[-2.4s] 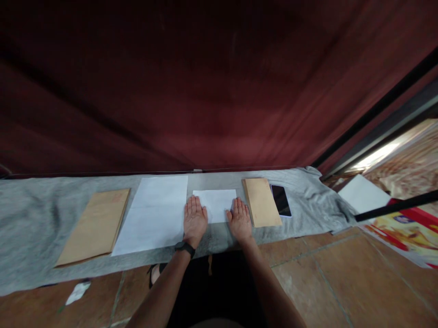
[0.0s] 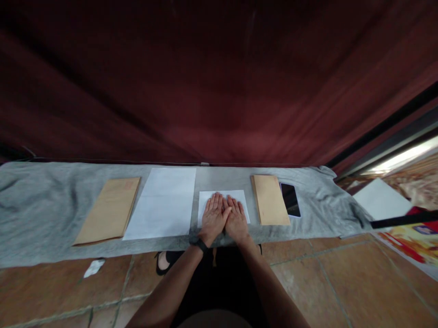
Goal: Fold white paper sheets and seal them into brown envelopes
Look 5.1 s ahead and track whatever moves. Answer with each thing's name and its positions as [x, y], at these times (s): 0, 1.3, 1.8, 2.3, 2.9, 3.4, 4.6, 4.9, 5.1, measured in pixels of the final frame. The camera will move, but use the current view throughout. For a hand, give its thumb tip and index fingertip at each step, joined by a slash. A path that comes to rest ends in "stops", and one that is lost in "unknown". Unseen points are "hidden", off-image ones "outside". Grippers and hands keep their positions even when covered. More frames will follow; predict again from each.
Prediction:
folded white paper sheet: [223, 208] [223, 208] [222, 208] [222, 208] [223, 209] [222, 209] [219, 216] stops
left hand: [228, 210]/[222, 197] [219, 214]/[219, 200] [212, 212]/[206, 199] [215, 226]/[210, 211] [213, 233]/[206, 217] [213, 234]/[206, 217] [234, 222]/[238, 211] [220, 209]/[221, 197] [212, 231]/[217, 219]
right hand: [226, 214]/[224, 200] [222, 208]/[222, 198] [234, 210]/[240, 198] [237, 212]/[243, 201] [242, 210]/[246, 207] [245, 210]/[243, 213] [234, 245]/[223, 235] stops

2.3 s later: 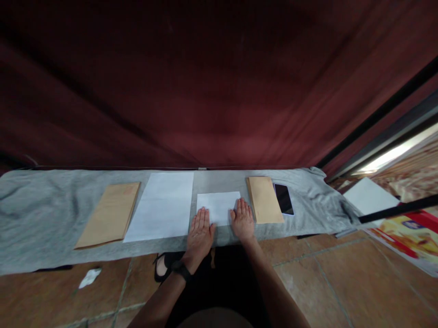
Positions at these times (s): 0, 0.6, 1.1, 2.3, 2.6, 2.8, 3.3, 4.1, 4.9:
folded white paper sheet: [219, 209] [219, 209] [219, 209] [216, 216] [216, 217] [217, 217] [217, 217] [219, 211] [219, 210]
left hand: [212, 226]/[207, 212] [211, 233]/[204, 217] [210, 233]/[203, 217] [230, 221]/[234, 211] [217, 210]/[218, 198] [209, 230]/[214, 218] [203, 235]/[206, 233] [203, 215]/[202, 218] [205, 206]/[202, 207]
right hand: [233, 212]/[239, 201] [238, 210]/[241, 207] [241, 210]/[239, 213] [231, 243]/[221, 234] [231, 242]/[222, 232] [232, 242]/[224, 234] [234, 238]/[229, 235] [234, 216]/[236, 219] [234, 206]/[237, 209]

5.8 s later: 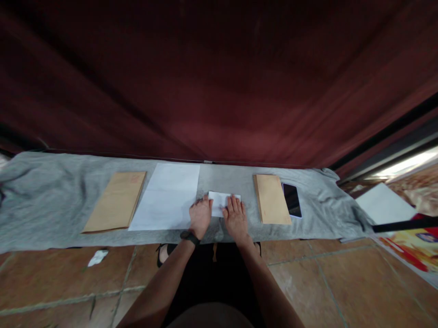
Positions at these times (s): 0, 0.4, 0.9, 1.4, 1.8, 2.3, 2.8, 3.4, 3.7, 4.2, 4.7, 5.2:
folded white paper sheet: [224, 205] [224, 204] [224, 205] [225, 205] [225, 205] [223, 205] [223, 205] [223, 205] [224, 206] [223, 205] [226, 212] [229, 217]
left hand: [210, 200]/[206, 200] [224, 205]/[222, 198] [223, 209]/[216, 196] [223, 210]/[213, 197] [220, 209]/[211, 197] [230, 226]/[229, 211] [229, 233]/[229, 216] [230, 234]/[230, 217] [231, 234]/[231, 217] [230, 234]/[229, 217] [218, 236]/[223, 221] [234, 221]/[235, 207]
right hand: [224, 210]/[228, 198] [227, 212]/[228, 198] [230, 210]/[234, 198] [229, 216]/[231, 203] [232, 215]/[235, 202] [235, 213]/[238, 201] [241, 206]/[243, 196] [232, 211]/[232, 201] [235, 199]/[235, 192] [237, 196]/[235, 196] [244, 226]/[236, 223] [244, 222]/[237, 214]

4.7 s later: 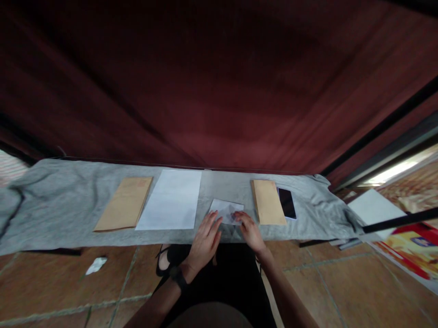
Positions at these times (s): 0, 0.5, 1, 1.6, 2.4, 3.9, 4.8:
folded white paper sheet: [226, 212] [228, 218] [227, 217] [228, 217] [231, 216] [236, 195] [226, 215]
left hand: [218, 233]/[223, 219] [233, 222]/[234, 209] [221, 219]/[221, 205] [218, 219]/[213, 206] [227, 220]/[227, 206] [224, 194]/[225, 195] [224, 228]/[230, 214]
right hand: [242, 226]/[235, 222] [243, 222]/[236, 214] [229, 220]/[235, 208] [235, 222]/[243, 210] [235, 222]/[242, 210] [246, 200]/[246, 199] [231, 220]/[233, 207]

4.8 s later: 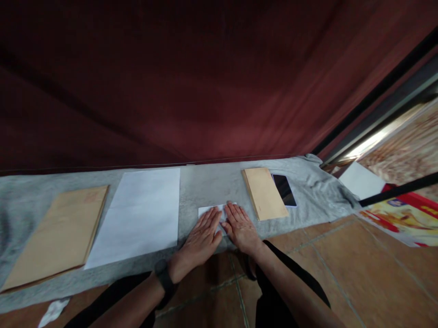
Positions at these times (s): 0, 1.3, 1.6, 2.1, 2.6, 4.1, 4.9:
folded white paper sheet: [218, 219] [215, 224] [214, 224] [216, 204] [222, 213] [220, 217] [220, 219]
left hand: [217, 234]/[222, 216] [232, 241]/[228, 220] [230, 241]/[230, 222] [204, 200]/[213, 198] [206, 214]/[203, 202] [227, 228]/[217, 207] [219, 229]/[210, 209]
right hand: [224, 224]/[225, 207] [240, 213]/[239, 219] [236, 215]/[239, 224] [238, 205]/[233, 207] [234, 211]/[235, 212] [222, 226]/[221, 209] [229, 222]/[236, 206]

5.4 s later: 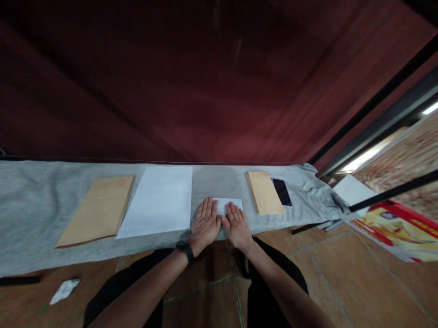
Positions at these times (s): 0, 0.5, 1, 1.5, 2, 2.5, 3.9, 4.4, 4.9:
folded white paper sheet: [225, 210] [224, 210] [225, 208] [224, 209] [225, 209] [225, 209] [221, 202] [225, 206] [222, 207]
left hand: [217, 218]/[217, 202] [218, 219]/[215, 205] [222, 224]/[225, 209] [221, 216]/[216, 200] [222, 221]/[218, 202] [223, 223]/[221, 207] [210, 194]/[208, 192] [214, 205]/[213, 212] [209, 207]/[211, 210]
right hand: [224, 220]/[227, 207] [233, 217]/[239, 204] [223, 215]/[223, 204] [228, 214]/[233, 200] [230, 216]/[234, 201] [227, 223]/[229, 206] [234, 201]/[235, 206] [240, 196]/[237, 193] [221, 211]/[225, 198]

